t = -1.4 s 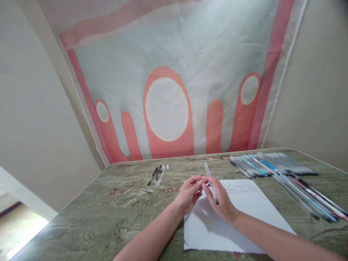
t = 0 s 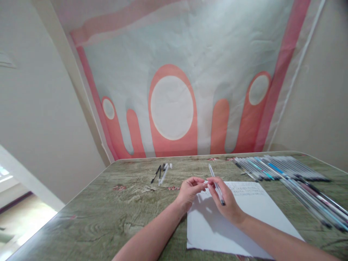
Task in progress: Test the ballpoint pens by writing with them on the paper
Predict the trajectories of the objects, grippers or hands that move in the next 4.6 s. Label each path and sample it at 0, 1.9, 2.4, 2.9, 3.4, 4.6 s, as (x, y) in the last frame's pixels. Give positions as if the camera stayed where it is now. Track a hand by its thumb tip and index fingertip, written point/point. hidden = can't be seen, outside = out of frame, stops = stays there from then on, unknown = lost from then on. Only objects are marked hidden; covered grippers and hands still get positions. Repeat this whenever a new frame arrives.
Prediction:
clear ballpoint pen with black end: (216, 184) (212, 193) (215, 194) stops
right hand: (211, 188)/(208, 182) (209, 195)/(201, 185) (209, 194)/(203, 186) (211, 192)/(206, 189) stops

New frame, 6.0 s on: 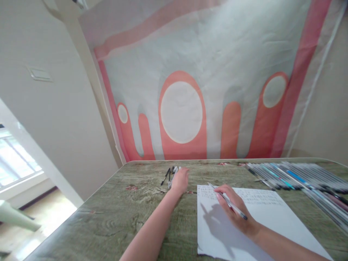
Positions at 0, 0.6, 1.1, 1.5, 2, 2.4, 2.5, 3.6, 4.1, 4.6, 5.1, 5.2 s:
clear ballpoint pen with black end: (228, 201) (228, 201) (226, 200) (221, 195) (221, 194) (222, 194) (223, 194) (225, 195) (216, 190) (250, 180) (312, 204) (314, 203)
small translucent white pen cap: hidden hidden (196, 173) (200, 175) (203, 176) (207, 178) (208, 177) (210, 179) (205, 174) (238, 164) hidden hidden
left hand: (189, 175)/(192, 171) (186, 173)/(186, 175) (197, 174)/(197, 170) (201, 176)/(200, 172) (204, 177)/(204, 173) (205, 175)/(206, 173) (205, 175)/(207, 173) (208, 177)/(210, 173) (206, 176)/(202, 169) (232, 203)/(231, 190) (235, 215)/(235, 203) (235, 214)/(235, 203)
right hand: (221, 198)/(216, 195) (220, 197)/(215, 193) (220, 199)/(215, 193) (222, 198)/(214, 189) (221, 196)/(215, 189) (223, 197)/(216, 188) (223, 197)/(216, 188) (224, 197)/(218, 189) (221, 194)/(216, 189) (250, 183)/(250, 183) (322, 213)/(321, 212) (325, 212)/(323, 211)

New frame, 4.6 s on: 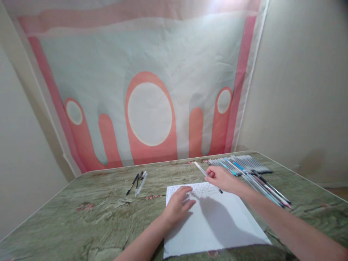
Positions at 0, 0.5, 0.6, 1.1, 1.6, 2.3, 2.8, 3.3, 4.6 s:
clear ballpoint pen with black end: (208, 177) (247, 187) (248, 186) hidden hidden hidden hidden hidden hidden
clear ballpoint pen barrel: (141, 185) (141, 185) (141, 185) (141, 185) (141, 185) (143, 186) (147, 192) (163, 188) (157, 179)
left hand: (194, 201)/(194, 188) (197, 211)/(197, 200) (197, 210)/(197, 200) (195, 209)/(194, 199) (141, 181)/(144, 180) (145, 185)/(144, 185) (149, 195)/(149, 191) (164, 190)/(166, 189) (156, 176)/(155, 176)
right hand: (208, 179)/(208, 179) (252, 193)/(252, 192) (254, 192)/(253, 191) (257, 192)/(255, 189) (229, 195)/(228, 191) (170, 195)/(168, 197) (170, 197)/(168, 198) (170, 189)/(169, 191) (170, 189)/(170, 193)

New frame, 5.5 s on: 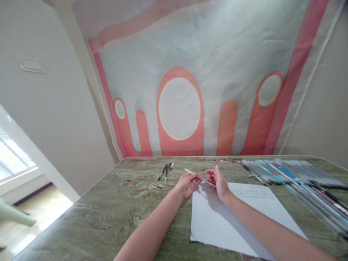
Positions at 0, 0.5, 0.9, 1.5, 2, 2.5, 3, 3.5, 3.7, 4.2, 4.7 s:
clear ballpoint pen barrel: (199, 177) (195, 172) (198, 174) (204, 171) (204, 171) (205, 171) (205, 172) (197, 169) (197, 169) (202, 171) (201, 172)
left hand: (196, 173)/(197, 174) (192, 171)/(194, 171) (195, 172)/(196, 174) (173, 166)/(173, 168) (172, 165)/(171, 166) (177, 166)/(175, 168) (205, 179)/(205, 180) (199, 175)/(200, 175) (199, 174)/(201, 174) (194, 181)/(202, 178) (195, 181)/(202, 179)
right hand: (216, 167)/(207, 174) (207, 172)/(202, 175) (201, 177)/(199, 172) (208, 171)/(206, 170) (209, 171)/(206, 169) (208, 171)/(206, 170) (206, 171)/(205, 173) (200, 177)/(198, 173) (201, 177)/(199, 174) (211, 168)/(210, 167) (210, 169)/(209, 169)

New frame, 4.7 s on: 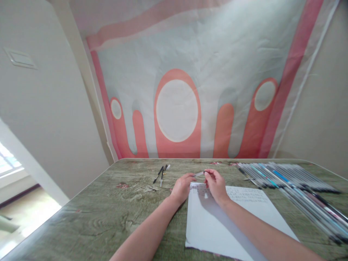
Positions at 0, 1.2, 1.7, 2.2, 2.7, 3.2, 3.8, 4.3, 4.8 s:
clear ballpoint pen barrel: (198, 175) (198, 175) (197, 175) (196, 175) (196, 176) (194, 171) (187, 173) stops
left hand: (191, 184)/(198, 182) (190, 184)/(198, 182) (190, 184)/(198, 182) (190, 183)/(196, 181) (192, 184)/(197, 181) (199, 183)/(200, 181) (190, 172)/(191, 174) stops
right hand: (207, 173)/(205, 172) (206, 173)/(204, 172) (205, 173)/(204, 173) (204, 174)/(204, 177) (204, 173)/(203, 177) (209, 171)/(206, 175) (202, 176)/(201, 173) (202, 176)/(200, 176) (201, 177)/(199, 176)

